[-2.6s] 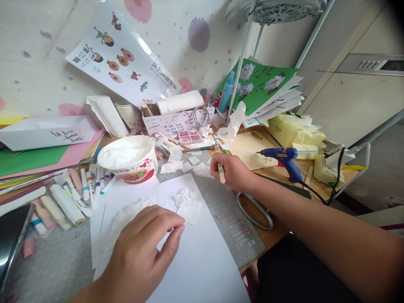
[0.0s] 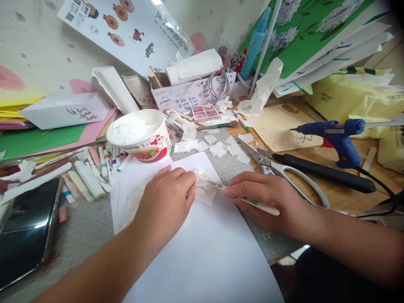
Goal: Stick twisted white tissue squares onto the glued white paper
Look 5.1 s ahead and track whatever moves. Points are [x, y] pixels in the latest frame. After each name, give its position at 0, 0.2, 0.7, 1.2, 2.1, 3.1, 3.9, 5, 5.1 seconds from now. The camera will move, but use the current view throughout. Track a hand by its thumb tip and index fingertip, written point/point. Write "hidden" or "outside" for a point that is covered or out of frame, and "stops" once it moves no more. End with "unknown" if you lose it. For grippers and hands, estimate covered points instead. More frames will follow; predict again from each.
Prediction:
wooden craft stick: [245, 199] [246, 191] [254, 173] [245, 205] [251, 199] [247, 128] [233, 174] [220, 148] [225, 142]
white tissue square: hidden hidden hidden hidden hidden [234, 149] [210, 174] hidden hidden
left hand: [186, 185]/[189, 194] [185, 185]/[187, 196] [186, 184]/[187, 194] [186, 184]/[188, 194] [182, 193]/[196, 196] [188, 193]/[196, 195] [190, 199]/[208, 187] [189, 199]/[206, 193] [188, 199]/[206, 193]
right hand: [236, 201]/[226, 202] [233, 194]/[225, 193] [238, 174]/[238, 180] [227, 205]/[217, 203] [240, 199]/[229, 200] [234, 157]/[239, 152] [225, 175]/[220, 178] [225, 148]/[223, 152] [226, 145]/[225, 150]

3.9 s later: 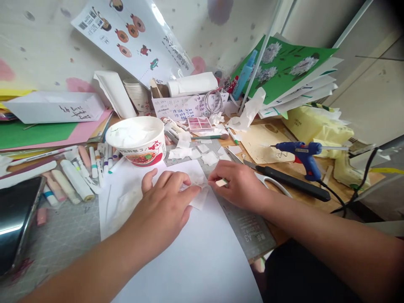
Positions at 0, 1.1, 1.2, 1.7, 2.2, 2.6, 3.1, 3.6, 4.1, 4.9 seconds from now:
wooden craft stick: [222, 182] [211, 158] [217, 153] [224, 176] [236, 167] [229, 173] [226, 179] [218, 170] [219, 169] [233, 166]
white tissue square: [210, 158] [207, 156] [207, 157] [200, 185] [200, 184] [198, 185] [197, 183] hidden hidden hidden
left hand: [182, 203]/[199, 193] [181, 203]/[197, 198] [180, 204]/[197, 198] [182, 204]/[197, 199] [182, 205]/[197, 199] [182, 204]/[197, 198] [183, 205]/[197, 199] [180, 195]/[189, 192] [179, 203]/[178, 215] [177, 202]/[179, 214]
right hand: [215, 182]/[211, 185] [216, 158]/[214, 161] [217, 155]/[216, 160] [214, 178]/[210, 182] [221, 160]/[221, 173] [214, 169]/[218, 181] [209, 177]/[214, 186] [206, 163]/[213, 177] [211, 155]/[213, 171] [225, 155]/[223, 171]

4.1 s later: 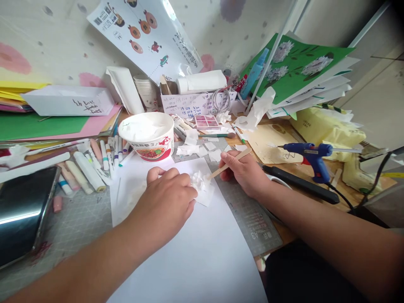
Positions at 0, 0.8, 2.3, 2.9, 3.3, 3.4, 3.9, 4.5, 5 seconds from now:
wooden craft stick: [227, 166] [243, 163] [234, 170] [269, 142] [246, 156] [244, 157] [243, 159] [243, 147] [236, 172]
white tissue square: hidden hidden hidden hidden [237, 162] [235, 162] [214, 169] [193, 179] [201, 172]
left hand: [187, 197]/[186, 209] [186, 196]/[187, 208] [190, 199]/[194, 197] [188, 195]/[191, 191] [187, 186]/[192, 183] [187, 184]/[191, 184] [192, 181]/[199, 170] [195, 174]/[189, 184] [194, 181]/[194, 183]
right hand: [220, 151]/[222, 168] [235, 152]/[233, 167] [222, 164]/[223, 174] [256, 139]/[245, 140] [245, 172]/[241, 168] [245, 171]/[240, 170] [224, 173]/[235, 170] [240, 138]/[215, 140] [227, 173]/[230, 178]

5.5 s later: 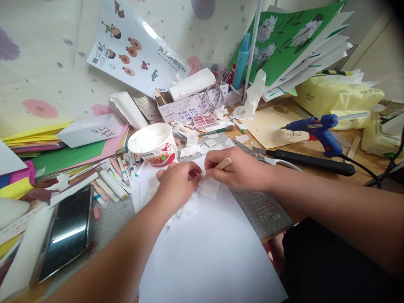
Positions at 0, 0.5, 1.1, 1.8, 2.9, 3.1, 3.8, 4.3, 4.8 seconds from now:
wooden craft stick: [218, 167] [205, 158] [229, 156] [238, 128] [227, 127] [208, 156] [214, 161] [202, 159] [224, 157]
white tissue square: hidden hidden hidden [216, 149] [210, 147] [204, 183] [202, 174] [203, 179] hidden
left hand: [199, 175]/[198, 176] [193, 183]/[198, 187] [197, 187]/[204, 185] [193, 185]/[202, 188] [193, 187]/[201, 190] [193, 187]/[197, 193] [194, 187]/[200, 191] [194, 186]/[202, 188] [191, 188]/[200, 188]
right hand: [211, 171]/[211, 175] [200, 164]/[201, 169] [218, 161]/[220, 167] [230, 154]/[224, 150] [213, 149]/[217, 151] [206, 172]/[209, 175] [195, 163]/[209, 173] [188, 163]/[203, 169] [207, 153]/[218, 165]

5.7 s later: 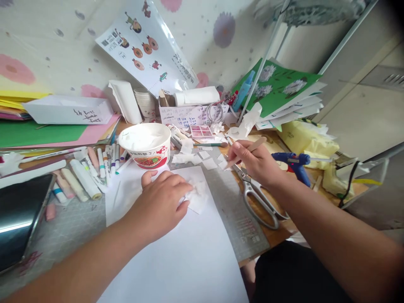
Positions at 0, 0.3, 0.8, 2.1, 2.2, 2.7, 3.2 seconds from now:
wooden craft stick: [245, 152] [232, 146] [213, 161] [223, 160] [217, 166] [206, 173] [207, 170]
white tissue square: [210, 164] [210, 164] [206, 164] [194, 185] [194, 187] [191, 191] hidden
right hand: [230, 146]/[228, 162] [220, 169]/[214, 165] [212, 164]/[212, 167] [212, 152]/[208, 169] [203, 161]/[205, 176] [190, 171]/[199, 183] [190, 167]/[199, 180]

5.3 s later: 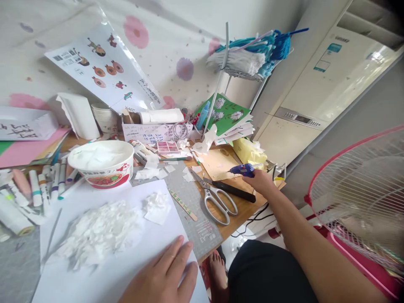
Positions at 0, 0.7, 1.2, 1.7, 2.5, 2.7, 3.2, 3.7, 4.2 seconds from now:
blue hot glue gun: [245, 171] [199, 211] [196, 218] [194, 217] [195, 219] [196, 222] [190, 224] [188, 227] [188, 223]
right hand: [243, 175]/[247, 176] [198, 212]/[199, 215] [193, 212]/[199, 215] [195, 210]/[201, 213] [196, 213]/[203, 215] [195, 216]/[203, 218] [193, 216]/[198, 218] [191, 217]/[197, 220] [190, 214]/[196, 218]

